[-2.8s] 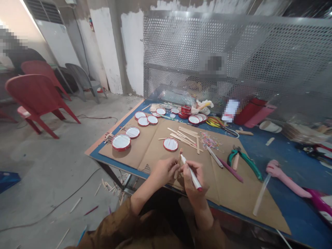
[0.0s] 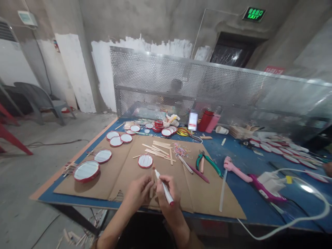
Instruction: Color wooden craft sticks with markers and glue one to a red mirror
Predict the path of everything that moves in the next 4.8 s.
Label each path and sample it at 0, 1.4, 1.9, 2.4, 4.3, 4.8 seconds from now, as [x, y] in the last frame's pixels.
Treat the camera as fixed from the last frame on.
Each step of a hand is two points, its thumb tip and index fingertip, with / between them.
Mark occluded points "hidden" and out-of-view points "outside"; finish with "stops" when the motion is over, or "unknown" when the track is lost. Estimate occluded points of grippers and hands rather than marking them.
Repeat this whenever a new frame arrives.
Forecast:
white marker with red end: [164, 187] [196, 198] hidden hidden [167, 166] [167, 167]
wooden craft stick with red mark: [153, 179] [148, 175] [153, 172] [157, 169] [165, 174] [165, 175]
right hand: [159, 182]/[158, 180] [190, 186]/[186, 190] unknown

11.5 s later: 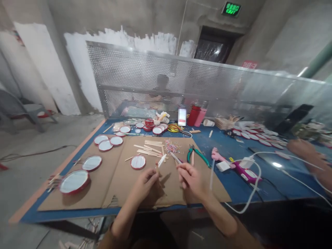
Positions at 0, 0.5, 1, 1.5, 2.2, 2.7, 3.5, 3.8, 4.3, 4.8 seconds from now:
white marker with red end: [159, 164] [160, 165] [182, 176] [169, 187] stops
left hand: [160, 173]/[159, 179] [158, 175]/[158, 180] [155, 178]/[156, 185] [156, 179]/[156, 186] [155, 179]/[158, 184] stops
right hand: [180, 168]/[175, 169] [165, 165]/[160, 162] [171, 166]/[172, 168] [159, 177]/[160, 175] stops

